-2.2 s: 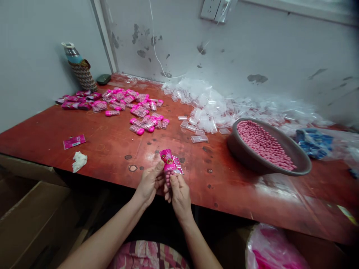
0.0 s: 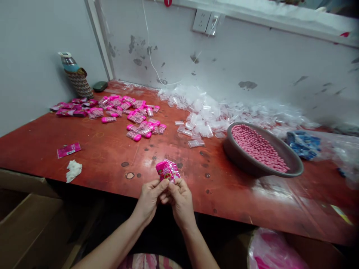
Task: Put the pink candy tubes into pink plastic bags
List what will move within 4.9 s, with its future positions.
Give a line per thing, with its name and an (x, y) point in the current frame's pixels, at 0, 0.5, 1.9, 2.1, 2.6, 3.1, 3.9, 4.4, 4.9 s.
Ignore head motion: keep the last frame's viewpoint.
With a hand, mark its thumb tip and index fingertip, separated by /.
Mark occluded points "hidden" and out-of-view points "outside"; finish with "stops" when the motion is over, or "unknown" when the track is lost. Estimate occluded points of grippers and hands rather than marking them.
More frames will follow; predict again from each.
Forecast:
pink printed plastic bag: (174, 170) (174, 170) (189, 167) (184, 167) (151, 166) (143, 159) (156, 164) (161, 163) (164, 167)
pink-capped candy tube: (162, 129) (162, 129) (162, 129) (162, 129) (162, 129) (170, 138) (166, 181) (167, 180) (168, 176)
right hand: (169, 184)/(171, 185) (185, 173)/(183, 178) (188, 167)/(190, 162) (185, 169)/(186, 164) (163, 126)/(167, 131) (170, 138)/(169, 137) (171, 182)/(171, 171) (170, 182)/(177, 167) (171, 179)/(179, 166)

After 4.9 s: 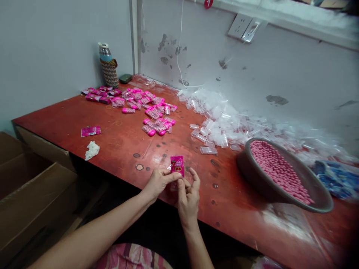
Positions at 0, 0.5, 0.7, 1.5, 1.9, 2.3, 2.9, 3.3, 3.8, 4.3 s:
pink printed plastic bag: (177, 166) (172, 165) (163, 162) hidden hidden hidden hidden hidden hidden hidden
pink-capped candy tube: (177, 176) (173, 171) (164, 166) hidden hidden hidden hidden hidden hidden hidden
pink printed plastic bag: (178, 165) (178, 165) (178, 165) (178, 165) (183, 167) (174, 168) (150, 159) (148, 158) (163, 161) (170, 156)
pink-capped candy tube: hidden hidden hidden hidden hidden hidden hidden (173, 134) (169, 175) (173, 173)
left hand: (180, 173)/(179, 180) (174, 173)/(176, 177) (168, 172)/(169, 177) (175, 170)/(177, 161) (177, 170)/(180, 164) (172, 167)/(174, 170) (149, 156)/(149, 161) (147, 153)/(146, 154) (163, 156)/(162, 160) (174, 160)/(173, 166)
right hand: (181, 180)/(190, 169) (177, 180)/(184, 171) (169, 176)/(175, 168) (190, 172)/(189, 170) (188, 167)/(190, 162) (175, 164)/(179, 159) (158, 121)/(168, 122) (171, 138)/(172, 134) (173, 174)/(177, 165) (178, 174)/(183, 165)

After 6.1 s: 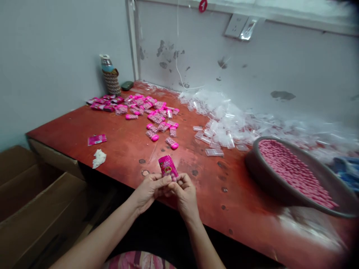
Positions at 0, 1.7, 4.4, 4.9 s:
small stack of pink plastic bags: (97, 140) (99, 138) (173, 179) (161, 169)
left hand: (171, 178)/(173, 180) (98, 138)/(97, 132) unknown
right hand: (171, 182)/(175, 180) (152, 153)/(130, 163) (173, 166)/(174, 175) (166, 157)/(162, 160)

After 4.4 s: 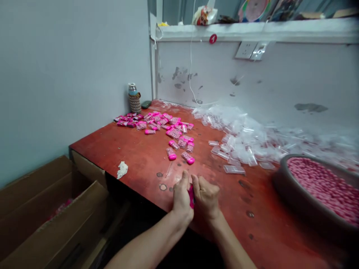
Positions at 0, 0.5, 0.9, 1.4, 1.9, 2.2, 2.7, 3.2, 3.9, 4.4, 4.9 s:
pink printed plastic bag: hidden hidden hidden hidden hidden hidden (179, 174) (173, 180) (173, 174) (191, 175) (197, 173)
pink-capped candy tube: (188, 158) (188, 158) (188, 158) (188, 158) (188, 158) (188, 158) (188, 158) (188, 158) (202, 167) (198, 191) (204, 194)
small stack of pink plastic bags: (191, 195) (179, 183) (171, 176) (172, 177) (172, 177) (172, 177) (170, 176) hidden hidden (174, 177) (174, 177)
right hand: (191, 182)/(192, 191) (184, 171)/(180, 174) (173, 175)/(174, 168) (177, 175)/(177, 167) (182, 178)/(180, 174) (184, 181)/(182, 178) (180, 172)/(183, 166) (180, 171)/(178, 169) (199, 171)/(200, 172) (196, 193)/(194, 195) (199, 194)/(200, 197)

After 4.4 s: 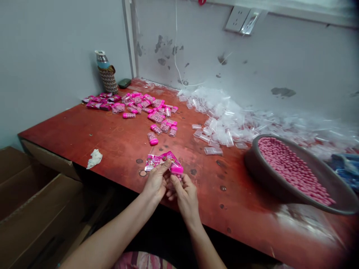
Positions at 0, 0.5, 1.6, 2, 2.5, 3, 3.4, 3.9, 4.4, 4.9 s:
pink printed plastic bag: (169, 159) (176, 157) (175, 164) (174, 171) outside hidden hidden hidden hidden hidden
pink-capped candy tube: (176, 175) (182, 177) (177, 180) (176, 176) outside hidden hidden hidden hidden hidden
small stack of pink plastic bags: (153, 162) (153, 162) (153, 162) (153, 162) (153, 162) (154, 162) (161, 164) (155, 164) stops
left hand: (171, 160)/(171, 165) (181, 166)/(177, 172) (180, 174)/(178, 181) (181, 184)/(181, 191) (118, 166)/(119, 155) (153, 167)/(154, 158) (157, 166)/(157, 156) (140, 165)/(142, 168) (138, 163)/(140, 166) (137, 163)/(143, 166)
right hand: (174, 176)/(173, 179) (177, 178)/(178, 180) (179, 185)/(177, 183) (179, 182)/(182, 185) (179, 172)/(177, 177) (171, 169)/(170, 170) (165, 162)/(170, 156) (155, 162)/(158, 155) (151, 158)/(153, 153) (142, 156)/(143, 150)

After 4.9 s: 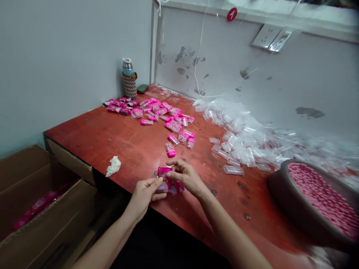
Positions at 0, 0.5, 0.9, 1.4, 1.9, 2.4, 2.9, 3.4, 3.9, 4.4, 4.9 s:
pink printed plastic bag: (163, 179) (161, 184) (156, 181) (180, 173) (203, 176) (210, 179) (216, 185) (212, 189) (211, 193) (201, 197) (47, 198)
pink-capped candy tube: (170, 149) (170, 149) (178, 156) (193, 196) (203, 197) (209, 198) (212, 202) (210, 208) (209, 207) (201, 202) (46, 196)
left hand: (162, 179)/(167, 182) (160, 183)/(162, 188) (156, 181)/(156, 185) (178, 173)/(178, 174) (205, 184)/(203, 188) (216, 192)/(212, 196) (223, 201)/(220, 208) (219, 205)/(217, 216) (216, 207)/(213, 217) (210, 214)/(208, 220) (129, 189)/(137, 172)
right hand: (169, 172)/(168, 164) (173, 154)/(165, 148) (181, 155)/(181, 154) (194, 204)/(193, 202) (205, 204)/(203, 203) (210, 205)/(209, 205) (217, 208)/(213, 209) (214, 210)/(210, 215) (214, 209)/(208, 215) (206, 213)/(208, 212) (218, 201)/(215, 205)

